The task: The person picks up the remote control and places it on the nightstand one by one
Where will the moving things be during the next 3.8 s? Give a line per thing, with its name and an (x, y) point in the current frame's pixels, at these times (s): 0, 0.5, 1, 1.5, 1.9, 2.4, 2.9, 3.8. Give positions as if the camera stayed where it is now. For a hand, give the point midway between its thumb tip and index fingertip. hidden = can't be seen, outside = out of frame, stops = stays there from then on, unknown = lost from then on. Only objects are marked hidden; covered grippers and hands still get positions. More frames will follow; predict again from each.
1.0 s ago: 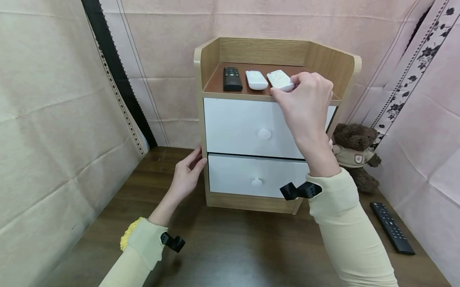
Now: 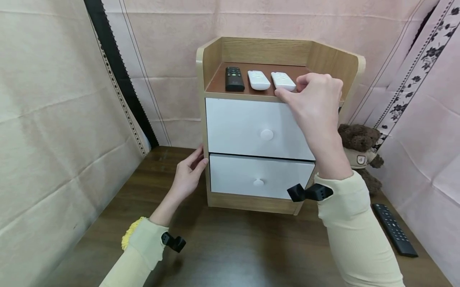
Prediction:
long black remote control: (394, 229) (394, 229) (394, 229) (394, 229) (394, 229) (394, 229) (394, 229) (405, 235)
right hand: (284, 92) (311, 129) (344, 195) (385, 225) (402, 233) (412, 242) (415, 248) (407, 253)

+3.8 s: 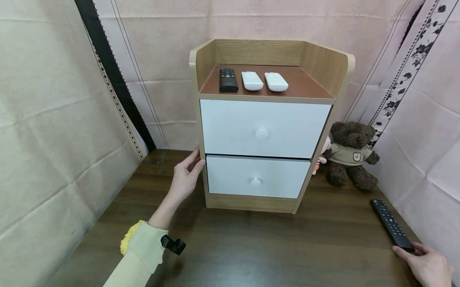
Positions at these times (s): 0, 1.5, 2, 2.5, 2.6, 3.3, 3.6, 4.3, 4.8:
long black remote control: (392, 225) (400, 230) (400, 222) hidden (402, 201) (407, 175) (408, 169) (412, 130) (383, 110)
right hand: (405, 248) (422, 242) unknown

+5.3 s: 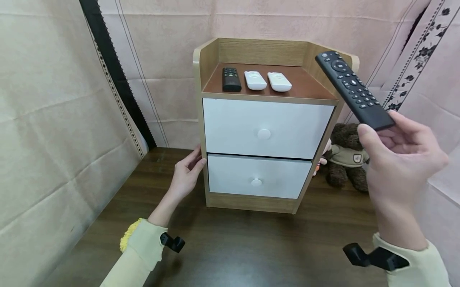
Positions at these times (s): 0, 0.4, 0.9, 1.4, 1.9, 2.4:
long black remote control: (354, 89) (331, 76) (313, 72) (305, 77) (301, 81) (302, 81)
right hand: (375, 118) (344, 97) (320, 86) (307, 84) (303, 84) (302, 85)

